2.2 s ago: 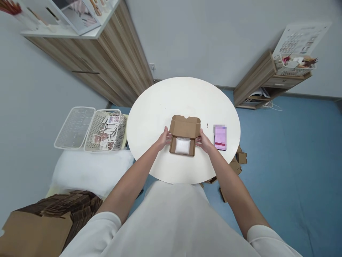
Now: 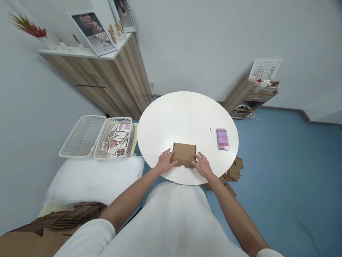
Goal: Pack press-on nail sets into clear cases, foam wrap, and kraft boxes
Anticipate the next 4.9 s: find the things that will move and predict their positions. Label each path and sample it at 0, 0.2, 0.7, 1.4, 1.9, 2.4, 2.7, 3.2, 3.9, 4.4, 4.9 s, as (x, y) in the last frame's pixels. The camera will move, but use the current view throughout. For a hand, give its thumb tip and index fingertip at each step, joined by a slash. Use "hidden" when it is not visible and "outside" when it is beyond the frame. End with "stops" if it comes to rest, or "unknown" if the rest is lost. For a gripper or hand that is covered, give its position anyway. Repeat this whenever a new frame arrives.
kraft cardboard box: (184, 154) (183, 155) (183, 154) (184, 151) (183, 151) (187, 153) (193, 155) (195, 155) (195, 154) (230, 161) (253, 172)
left hand: (177, 162)/(174, 152) (174, 164)/(172, 154) (172, 157)/(174, 152) (172, 149)/(175, 144) (173, 149)/(172, 145) (177, 157)/(177, 150) (186, 160)/(182, 153) (189, 161)/(184, 151) (187, 160)/(184, 151) (223, 166)/(216, 152) (247, 174)/(242, 162)
right hand: (193, 162)/(194, 156) (193, 166)/(195, 158) (196, 160)/(194, 153) (195, 147)/(193, 148) (195, 151)/(195, 147) (199, 156)/(200, 152) (203, 160)/(205, 158) (205, 159)/(206, 154) (205, 160)/(206, 154) (238, 171)/(243, 166) (259, 183)/(266, 182)

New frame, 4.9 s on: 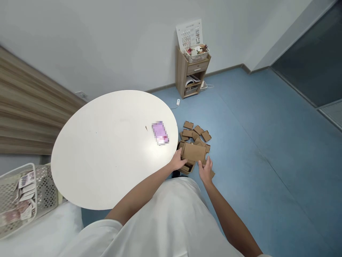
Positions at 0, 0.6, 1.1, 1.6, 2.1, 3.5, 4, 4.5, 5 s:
press-on nail card: hidden hidden hidden hidden (14, 222) (15, 212) (44, 223) (87, 202) (106, 181)
left hand: (187, 160)/(183, 148) (144, 169)/(143, 163) (76, 230)/(77, 222) outside/(25, 255) (7, 223)/(9, 218) outside/(1, 215) (20, 241)/(22, 227) (67, 214)/(73, 198) (98, 194)/(95, 178)
right hand: (200, 162)/(208, 156) (159, 163)/(155, 156) (94, 209)/(95, 205) (39, 234)/(42, 229) (1, 217)/(10, 201) (8, 214)/(18, 211) (44, 235)/(51, 219) (86, 215)/(88, 192) (110, 188)/(110, 172)

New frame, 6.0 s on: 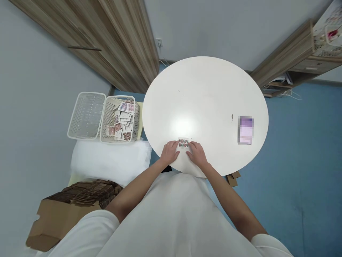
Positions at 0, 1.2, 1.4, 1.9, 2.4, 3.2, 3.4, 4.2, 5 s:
press-on nail card: (184, 143) (161, 126) stops
clear plastic case: hidden hidden hidden hidden hidden hidden hidden (91, 129) (102, 148)
left hand: (179, 152)/(180, 141) (159, 141)/(157, 130) (159, 141)/(156, 130) (155, 153)/(151, 145) (121, 162)/(119, 156) (81, 139)/(80, 136) (89, 130)/(88, 127) unknown
right hand: (188, 152)/(187, 143) (162, 144)/(163, 132) (161, 144)/(163, 132) (171, 150)/(167, 147) (134, 152)/(132, 150) (95, 133)/(94, 126) (94, 129)/(93, 124) (95, 131)/(93, 128) (109, 151)/(113, 144)

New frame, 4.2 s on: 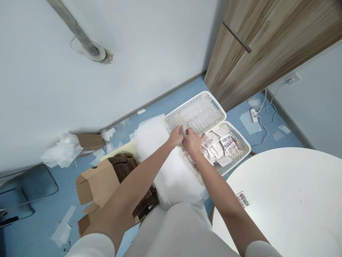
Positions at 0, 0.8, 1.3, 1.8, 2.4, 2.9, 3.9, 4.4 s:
clear plastic case: (185, 131) (201, 200) outside outside outside outside outside outside
right hand: (186, 137)/(186, 132) (208, 215)/(213, 205) outside outside outside outside outside outside

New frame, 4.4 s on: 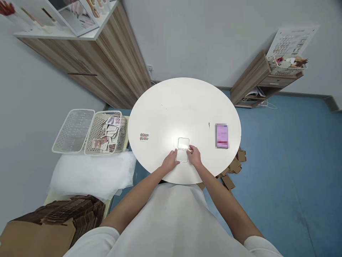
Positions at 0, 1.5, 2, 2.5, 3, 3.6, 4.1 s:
press-on nail card: (144, 136) (144, 136) (146, 137) (146, 138) (176, 154) (183, 152) (183, 152)
left hand: (179, 162)/(178, 150) (140, 143)/(139, 134) (141, 142)/(143, 133) (143, 144)/(144, 133) (171, 159)/(173, 147) (178, 158)/(179, 147) (178, 158)/(180, 147)
right hand: (189, 151)/(189, 145) (152, 144)/(151, 137) (150, 142)/(151, 134) (151, 144)/(152, 133) (179, 160)/(181, 148) (187, 158)/(187, 148) (187, 158)/(186, 148)

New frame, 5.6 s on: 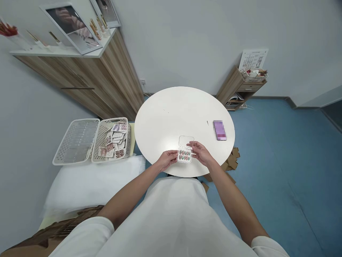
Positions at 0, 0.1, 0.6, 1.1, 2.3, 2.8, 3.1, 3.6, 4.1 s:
press-on nail card: (184, 156) (184, 155) (185, 154) (190, 151) (160, 141) (143, 137) stops
clear plastic case: (185, 152) (184, 154) (185, 153) (190, 150) (161, 142) (143, 137) stops
left hand: (179, 155)/(179, 153) (178, 155)/(179, 153) (178, 155)/(179, 152) (186, 154)/(186, 156) (159, 149)/(155, 142) (144, 144)/(141, 138) (144, 144)/(140, 136) (145, 145)/(138, 137) (133, 171)/(127, 166)
right hand: (193, 148)/(190, 144) (193, 148)/(190, 146) (192, 155)/(191, 149) (195, 152)/(195, 148) (166, 148)/(164, 142) (149, 143)/(147, 138) (148, 142)/(147, 136) (149, 145)/(147, 135) (156, 157)/(152, 150)

